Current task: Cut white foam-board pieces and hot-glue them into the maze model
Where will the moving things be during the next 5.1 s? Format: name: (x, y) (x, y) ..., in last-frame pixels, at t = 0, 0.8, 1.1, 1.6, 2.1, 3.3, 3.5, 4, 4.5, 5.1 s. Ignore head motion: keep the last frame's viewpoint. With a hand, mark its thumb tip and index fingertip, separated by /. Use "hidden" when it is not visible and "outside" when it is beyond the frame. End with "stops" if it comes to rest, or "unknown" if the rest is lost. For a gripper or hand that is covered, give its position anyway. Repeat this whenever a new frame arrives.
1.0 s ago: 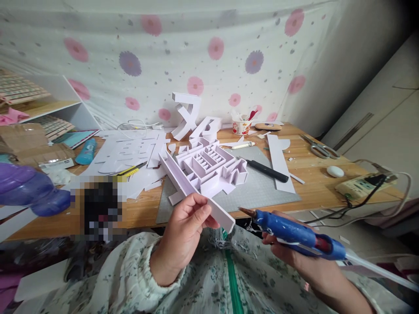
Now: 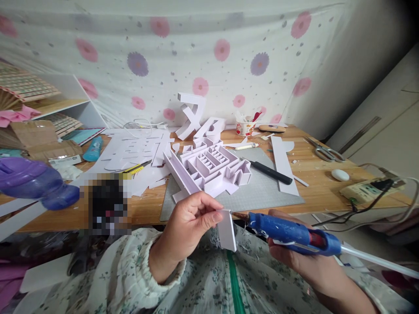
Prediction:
blue hot glue gun: (292, 235) (291, 242) (291, 243) (289, 248) (286, 252) (295, 237) (296, 238) (299, 239) (297, 239) (293, 241)
small white foam-board strip: (227, 230) (223, 224) (221, 222) (218, 218) (216, 217) (225, 232) (225, 231) (224, 232) (223, 234) (221, 237)
left hand: (224, 212)/(221, 211) (219, 207)/(214, 205) (217, 206)/(213, 203) (216, 203)/(210, 200) (213, 202)/(209, 200) (226, 213)/(219, 210) (225, 212)/(218, 209) (223, 212)/(218, 210) (222, 214)/(218, 211) (221, 216)/(217, 213)
right hand: (268, 247)/(280, 251) (268, 251)/(279, 260) (270, 253)/(281, 268) (268, 257)/(279, 272) (267, 256)/(281, 271) (269, 245)/(282, 253) stops

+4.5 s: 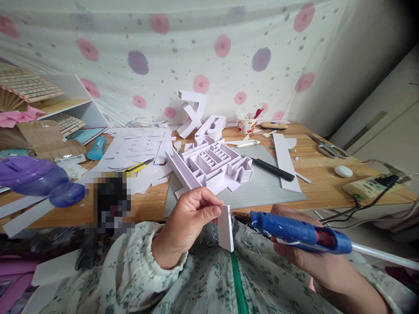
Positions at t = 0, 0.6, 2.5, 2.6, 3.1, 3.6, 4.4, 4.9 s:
blue hot glue gun: (299, 233) (295, 235) (337, 159) (332, 160) (315, 174) (313, 173) (317, 174) (317, 174)
small white foam-board strip: (225, 229) (224, 231) hidden (231, 167) (236, 169) (232, 172) (232, 173) (238, 181)
right hand: (271, 239)/(286, 247) (274, 239)/(285, 247) (325, 166)/(327, 168) (320, 166)/(323, 168) (324, 188)/(335, 180) (323, 179)/(320, 173) (296, 190)/(294, 185) (238, 183)/(238, 182)

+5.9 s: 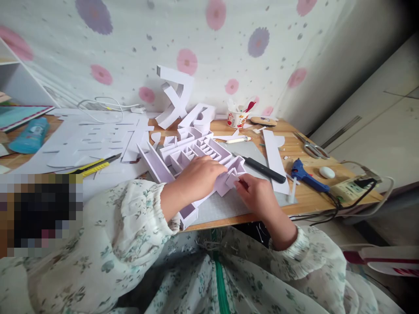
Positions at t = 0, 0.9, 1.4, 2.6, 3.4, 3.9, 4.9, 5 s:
left hand: (213, 173)/(226, 176) (212, 177)/(229, 176) (210, 177)/(230, 176) (7, 271)/(10, 252) (33, 288)/(43, 268) (194, 191)/(207, 185) (224, 169)/(227, 174) (224, 169)/(227, 174)
right hand: (237, 183)/(238, 188) (236, 183)/(235, 187) (235, 183)/(235, 188) (252, 200)/(250, 194) (253, 200)/(252, 194) (244, 186)/(240, 185) (235, 180)/(233, 191) (235, 181)/(233, 191)

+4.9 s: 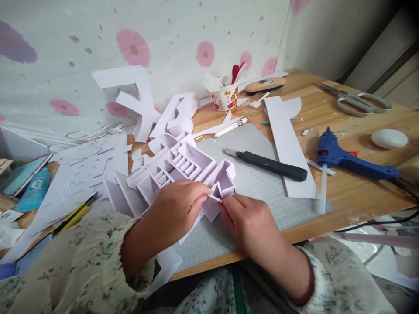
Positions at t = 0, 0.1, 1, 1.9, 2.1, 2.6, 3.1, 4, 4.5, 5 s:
small white foam-board strip: (215, 198) (215, 198) (213, 205) (241, 296) (242, 291) hidden hidden hidden hidden hidden
white foam-board maze model: (175, 174) (175, 174) (175, 185) (192, 221) (199, 207) (187, 198) stops
black utility knife: (268, 165) (268, 165) (264, 152) (297, 236) (302, 235) (271, 277) (148, 306) (173, 269) (172, 265) (172, 269)
left hand: (202, 193)/(210, 197) (202, 193)/(210, 197) (164, 256)/(171, 239) outside/(166, 313) (154, 289)/(170, 285) (157, 311)/(160, 302) outside/(163, 294) (146, 301)/(168, 263) (145, 297)/(167, 259) (144, 301)/(165, 260)
right hand: (224, 202)/(226, 215) (224, 202)/(226, 215) (275, 164)/(271, 155) (289, 278)/(272, 222) (287, 272)/(272, 219) outside/(251, 252) outside (232, 266)/(198, 248) (230, 265)/(199, 247) (233, 263)/(197, 251)

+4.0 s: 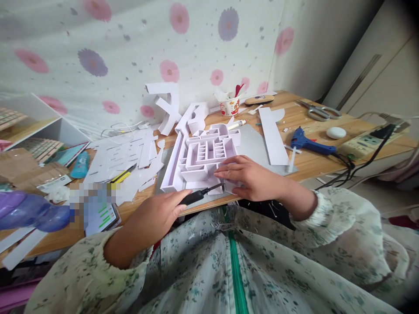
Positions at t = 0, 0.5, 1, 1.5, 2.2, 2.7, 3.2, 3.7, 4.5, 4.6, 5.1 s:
black utility knife: (195, 196) (194, 194) (193, 195) (191, 196) (195, 192) (197, 193) (197, 193) (189, 205) (199, 196) (199, 195) (197, 200)
left hand: (183, 204)/(192, 193) (182, 201)/(192, 190) (182, 203)/(191, 189) (182, 202)/(192, 191) (178, 198)/(200, 185) (174, 200)/(200, 186) (179, 198)/(201, 185) (176, 209)/(196, 196) (176, 205)/(202, 189) (176, 204)/(201, 188) (176, 207)/(203, 193)

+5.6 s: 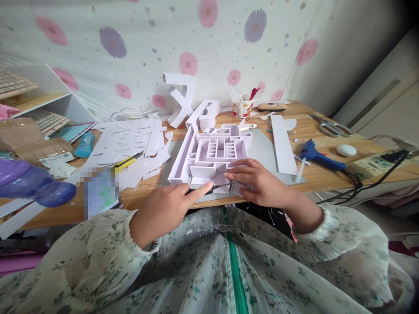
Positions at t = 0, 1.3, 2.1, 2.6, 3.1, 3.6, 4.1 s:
black utility knife: (207, 190) (207, 193) (205, 201) (206, 195) stops
left hand: (181, 197)/(210, 184) (184, 198)/(211, 186) (185, 203)/(210, 194) (183, 200)/(208, 189) (183, 201)/(208, 192) (182, 199)/(208, 189) (184, 199)/(208, 189)

